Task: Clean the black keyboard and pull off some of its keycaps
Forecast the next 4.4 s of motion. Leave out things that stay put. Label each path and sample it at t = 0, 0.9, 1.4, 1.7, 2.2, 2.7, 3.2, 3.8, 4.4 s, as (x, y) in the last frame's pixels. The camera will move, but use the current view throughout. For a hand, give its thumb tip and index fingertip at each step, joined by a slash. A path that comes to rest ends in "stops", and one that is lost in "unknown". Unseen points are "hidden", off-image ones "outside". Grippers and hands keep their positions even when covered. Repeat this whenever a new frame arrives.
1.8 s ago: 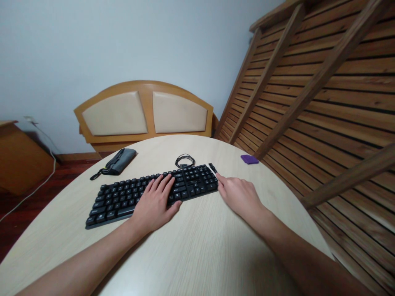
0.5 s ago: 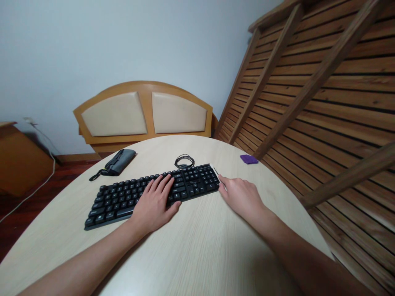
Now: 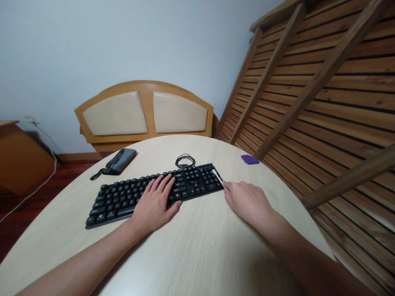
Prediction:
white toothbrush: (222, 182) (205, 178) (204, 183) (204, 182) (203, 182) (207, 196) (210, 205) (209, 204) (204, 204)
right hand: (229, 190)/(226, 188) (211, 186)/(208, 180) (211, 190)/(209, 189) (212, 190)/(208, 185) (209, 192)/(207, 185) (219, 213)/(212, 201) (217, 225)/(213, 215) (216, 226)/(211, 214) (213, 230)/(205, 210)

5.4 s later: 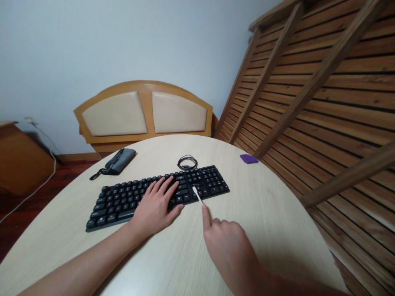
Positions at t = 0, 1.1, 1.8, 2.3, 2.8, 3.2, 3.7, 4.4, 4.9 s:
white toothbrush: (201, 201) (195, 180) (202, 199) (205, 211) (203, 194) (200, 181) (201, 186) (209, 206) (197, 190)
right hand: (207, 226)/(202, 205) (201, 193)/(198, 182) (208, 221)/(203, 207) (212, 235)/(205, 223) (212, 212)/(207, 203) (205, 192)/(203, 184) (207, 198)/(205, 192) (213, 229)/(209, 220) (206, 207)/(201, 196)

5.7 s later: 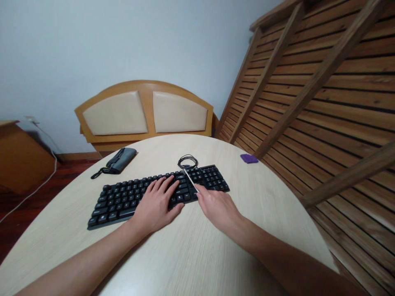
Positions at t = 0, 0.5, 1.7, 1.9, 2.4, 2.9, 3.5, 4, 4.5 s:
white toothbrush: (193, 183) (194, 189) (200, 209) (201, 203) (191, 182) (193, 191) (198, 207) (201, 209) (193, 184)
right hand: (199, 194)/(195, 186) (200, 199)/(197, 194) (212, 234)/(203, 221) (214, 225)/(204, 212) (198, 195)/(193, 184) (206, 210)/(196, 197) (204, 228)/(199, 217) (208, 228)/(201, 217) (200, 196)/(195, 188)

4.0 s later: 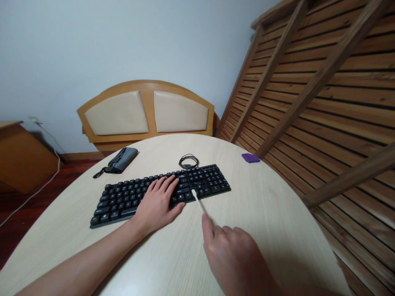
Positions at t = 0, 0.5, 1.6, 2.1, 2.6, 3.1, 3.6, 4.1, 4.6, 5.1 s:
black wired keyboard: (164, 191) (166, 193) (170, 195) (170, 196) (170, 195) (171, 195) (172, 193) stops
white toothbrush: (202, 208) (194, 183) (194, 190) (188, 190) (189, 190) (188, 196) (193, 199) (190, 203) (190, 205) (188, 198)
left hand: (182, 202)/(179, 179) (183, 208)/(182, 187) (184, 212)/(185, 191) (185, 212)/(184, 193) (182, 212)/(183, 195) (182, 215)/(176, 184) (184, 214)/(176, 181) (183, 210)/(176, 180) stops
right hand: (209, 228)/(202, 217) (202, 196)/(197, 187) (199, 201)/(196, 195) (191, 201)/(188, 195) (191, 202)/(189, 194) (192, 211)/(188, 203) (205, 216)/(196, 209) (203, 222)/(192, 213) (198, 225)/(190, 215) (196, 219)/(190, 207)

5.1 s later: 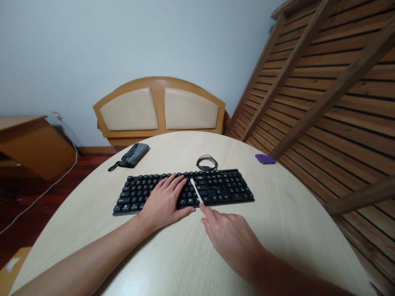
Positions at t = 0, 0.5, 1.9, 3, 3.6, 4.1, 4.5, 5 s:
black wired keyboard: (184, 190) (184, 190) (185, 189) (184, 190) (186, 191) (193, 197) stops
white toothbrush: (199, 197) (199, 212) (200, 213) (208, 209) (199, 203) (199, 192) (200, 194) (206, 190)
left hand: (194, 208)/(188, 179) (194, 208)/(187, 180) (195, 208)/(187, 180) (193, 208)/(187, 179) (184, 214)/(181, 177) (190, 221)/(186, 183) stops
right hand: (208, 220)/(201, 207) (208, 236)/(198, 222) (216, 241)/(202, 214) (219, 238)/(207, 213) (211, 223)/(201, 206) (207, 208)/(198, 194) (209, 207)/(200, 196) (213, 200)/(206, 191)

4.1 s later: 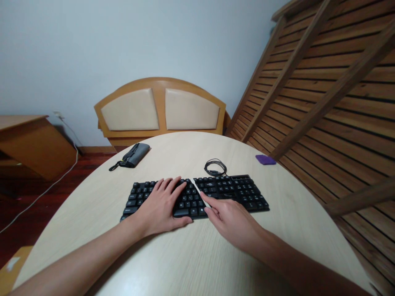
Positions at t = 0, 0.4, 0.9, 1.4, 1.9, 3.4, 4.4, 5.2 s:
white toothbrush: (200, 192) (201, 195) (207, 190) (206, 191) (207, 191) (203, 192) (203, 199) (208, 210)
right hand: (208, 208)/(199, 194) (210, 207)/(201, 196) (214, 200)/(207, 191) (213, 200)/(205, 192) (215, 200)/(207, 192) (212, 199)/(204, 192) (215, 213)/(207, 203) (224, 232)/(215, 220)

